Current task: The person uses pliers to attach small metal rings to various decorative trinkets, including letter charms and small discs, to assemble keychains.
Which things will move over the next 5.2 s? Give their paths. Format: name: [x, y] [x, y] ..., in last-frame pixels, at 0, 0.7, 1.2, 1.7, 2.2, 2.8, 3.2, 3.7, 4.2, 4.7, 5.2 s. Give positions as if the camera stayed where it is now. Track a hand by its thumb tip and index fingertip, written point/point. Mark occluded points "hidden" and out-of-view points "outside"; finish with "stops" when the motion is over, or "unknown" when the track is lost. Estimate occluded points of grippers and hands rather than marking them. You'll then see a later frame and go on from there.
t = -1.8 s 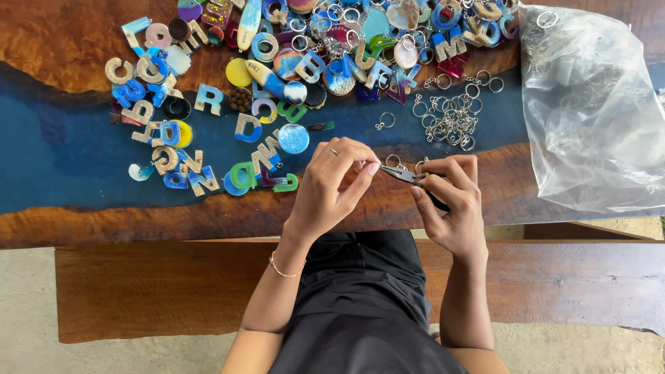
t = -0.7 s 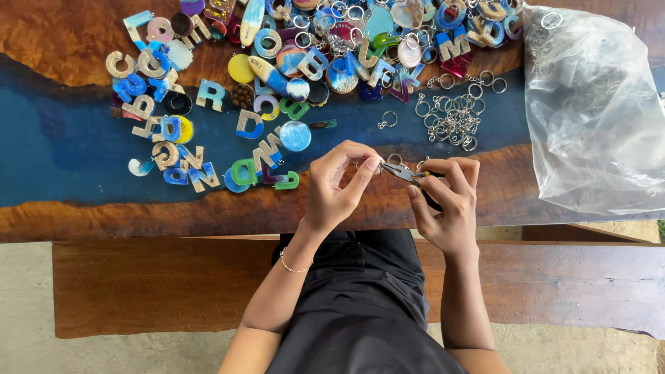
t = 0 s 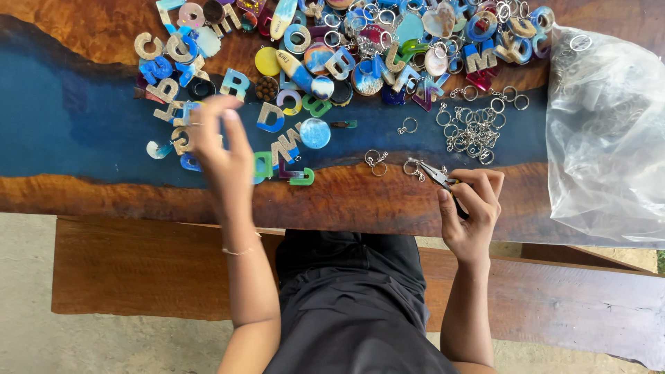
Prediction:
needle-nose pliers: [439, 178] [419, 194] [427, 197] [428, 194] [422, 193] [424, 195] [421, 195] [421, 195] [423, 195] [423, 196] [420, 191]
blue and gold letter D charm: [191, 112] [339, 153] [386, 178] [390, 188] [388, 182] [397, 180] [400, 179] [403, 180] [406, 180] [407, 183] [397, 185]
metal key ring with chain: [415, 169] [382, 183] [398, 188] [403, 183] [396, 180] [394, 182] [394, 183] [396, 183] [396, 184] [398, 185] [394, 179]
left hand: [225, 110]/[240, 101] [346, 174]/[333, 130] [383, 199]/[386, 153] [396, 203]/[396, 172] [396, 182]/[395, 180] [393, 182]/[394, 182] [395, 183]/[394, 184] [398, 183]/[397, 184] [397, 186]/[397, 186] [398, 187]/[398, 187] [394, 182]/[394, 182]
right hand: [443, 187]/[444, 201] [421, 201]/[425, 215] [430, 207]/[433, 220] [432, 204]/[437, 215] [426, 200]/[433, 214] [425, 205]/[432, 215] [420, 204]/[428, 213] [420, 205]/[427, 213] [425, 203]/[427, 209] [426, 205]/[428, 212] [423, 198]/[432, 215]

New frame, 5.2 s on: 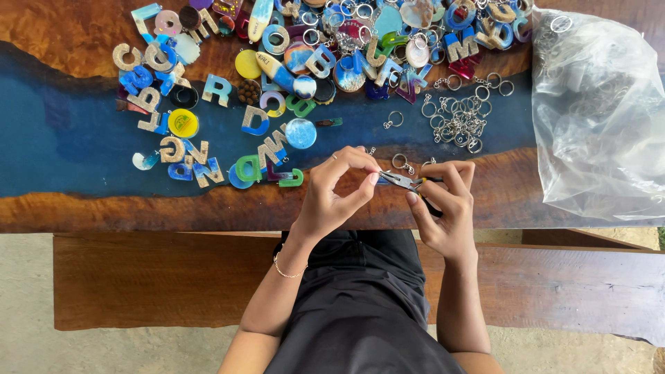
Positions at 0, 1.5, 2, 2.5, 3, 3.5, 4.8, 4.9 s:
needle-nose pliers: [405, 183] [420, 182] [424, 176] [516, 154] [488, 144] [471, 156] [457, 145] [455, 145]
blue and gold letter D charm: [380, 179] [325, 23] [303, 24] stops
metal key ring with chain: [378, 172] [318, 10] hidden hidden hidden hidden hidden hidden
left hand: [378, 176]/[378, 176] [310, 22]/[318, 4] [295, 50]/[294, 54] [363, 146]/[358, 151] [370, 158]/[366, 165] [365, 162]/[363, 168] [353, 150]/[361, 145] [360, 149]/[365, 141]
right hand: [408, 190]/[419, 206] [423, 190]/[425, 206] [427, 184]/[428, 199] [487, 155]/[492, 158] [456, 145]/[478, 168] [453, 144]/[455, 161] [442, 146]/[462, 169] [440, 145]/[461, 170]

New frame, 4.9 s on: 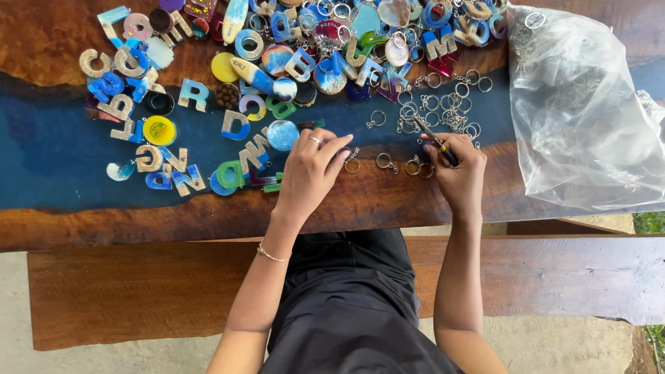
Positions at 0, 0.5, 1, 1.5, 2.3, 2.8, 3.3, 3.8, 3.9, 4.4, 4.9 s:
needle-nose pliers: [439, 143] [431, 136] [423, 146] [412, 150] [412, 149] [425, 152] [460, 190] [451, 180] [448, 178] [425, 186] [428, 191]
blue and gold letter G charm: [149, 158] [149, 158] [149, 158] [149, 158] [149, 158] [149, 158] [149, 158] [147, 156] [147, 151] [331, 187] [365, 199]
metal key ring with chain: [351, 164] [351, 164] [352, 148] [358, 150] [366, 152] [372, 158] [412, 166] [409, 166] [408, 166] [370, 196] [384, 207]
left hand: [344, 151]/[349, 142] [342, 155]/[339, 155] [346, 142]/[348, 141] [346, 143]/[349, 140] [356, 147]/[357, 144] [362, 154]/[364, 152] [341, 170]/[350, 175] [164, 161]/[138, 145] [153, 155]/[143, 143] [323, 174]/[338, 164] [360, 180]/[376, 176]
right hand: [424, 144]/[445, 168] [419, 142]/[440, 160] [394, 157]/[428, 180] [375, 168]/[413, 188] [378, 168]/[412, 184] [383, 162]/[416, 189] [416, 162]/[433, 210] [417, 161]/[434, 208] [412, 161]/[431, 208] [377, 200]/[423, 219] [384, 212]/[429, 222]

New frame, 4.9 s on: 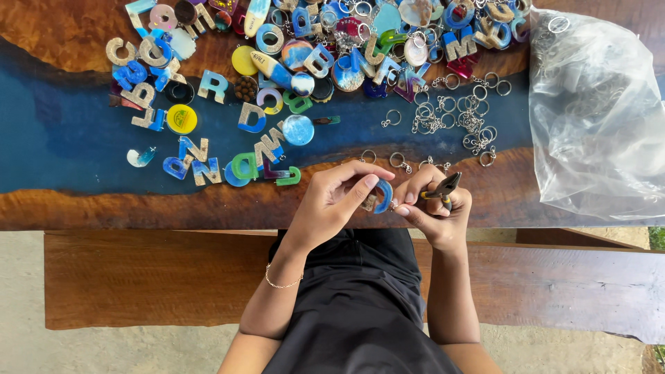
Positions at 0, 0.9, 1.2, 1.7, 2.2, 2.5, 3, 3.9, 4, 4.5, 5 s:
needle-nose pliers: [441, 191] [437, 153] [428, 179] [416, 181] [400, 175] [421, 171] [403, 156] [401, 156] [401, 156] [411, 155] [408, 162]
blue and gold letter G charm: [378, 195] [378, 166] [382, 159] [377, 160] [373, 161] [376, 158] [376, 148] stops
metal key ring with chain: [396, 205] [395, 163] [398, 158] [396, 159] [385, 163] [393, 157] [377, 140] stops
left hand: [374, 177]/[390, 173] [374, 149]/[387, 145] [385, 160]/[392, 149] [388, 161]/[390, 159] [384, 165]/[382, 161] [388, 161]/[387, 159] [373, 140]/[374, 142] stops
right hand: [396, 210]/[441, 222] [394, 168]/[432, 190] [398, 159]/[427, 197] [396, 160]/[416, 191] [390, 166]/[408, 190] [390, 163]/[418, 191] [405, 167]/[409, 177] [405, 166]/[412, 169] [404, 165]/[412, 170] [416, 167]/[403, 165] [413, 171]/[399, 171]

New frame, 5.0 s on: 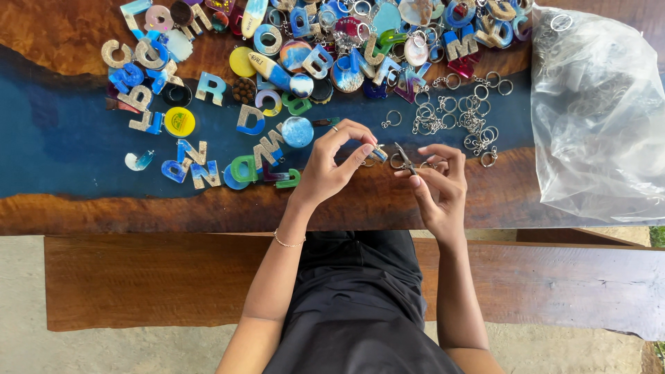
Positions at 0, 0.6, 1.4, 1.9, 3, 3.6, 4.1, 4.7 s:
needle-nose pliers: [408, 164] [403, 158] [406, 157] [406, 158] [422, 156] [414, 161] [422, 160] [430, 164]
blue and gold letter G charm: [378, 154] [379, 157] [380, 159] [378, 157] [367, 158] [376, 161] [368, 102] [332, 34]
metal key ring with chain: [378, 145] [378, 149] [378, 149] [377, 148] [366, 141] [371, 143] [356, 83] hidden
left hand: [371, 145]/[374, 148] [373, 146]/[376, 150] [374, 147]/[377, 151] [372, 145]/[376, 151] [363, 143]/[367, 141] [373, 152]/[382, 132] [364, 107]/[367, 68] [320, 52]/[319, 32]
right hand: [413, 173]/[399, 173] [406, 168]/[406, 160] [412, 164]/[410, 157] [409, 164]/[408, 163] [425, 165]/[415, 173] [420, 168]/[409, 181] [428, 171]/[416, 182] [436, 175]/[422, 188]

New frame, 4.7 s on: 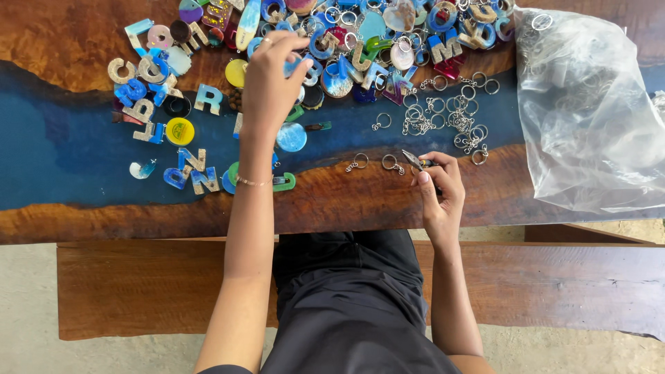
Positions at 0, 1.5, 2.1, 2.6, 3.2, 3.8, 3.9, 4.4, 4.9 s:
needle-nose pliers: [418, 162] [402, 166] [396, 168] [405, 175] [403, 175] [401, 176] [401, 177] [398, 179] [395, 180]
plain yellow disc charm: [237, 73] [237, 73] [237, 73] [237, 73] [237, 73] [237, 73] [236, 79] [231, 68] [219, 72]
left hand: [309, 61]/[307, 42] [92, 141]/[116, 113] [189, 128]/[175, 108] outside [205, 34]/[196, 50] [243, 81]/[227, 65] [252, 90]/[238, 67] [221, 76]/[223, 72] [210, 75]/[216, 63]
right hand: [424, 172]/[412, 186] [407, 174]/[399, 187] [403, 177]/[395, 191] [414, 186]/[407, 199] [409, 185]/[402, 199] [407, 187]/[401, 200] [408, 187]/[401, 200] [404, 191]/[398, 204] [403, 191]/[396, 204]

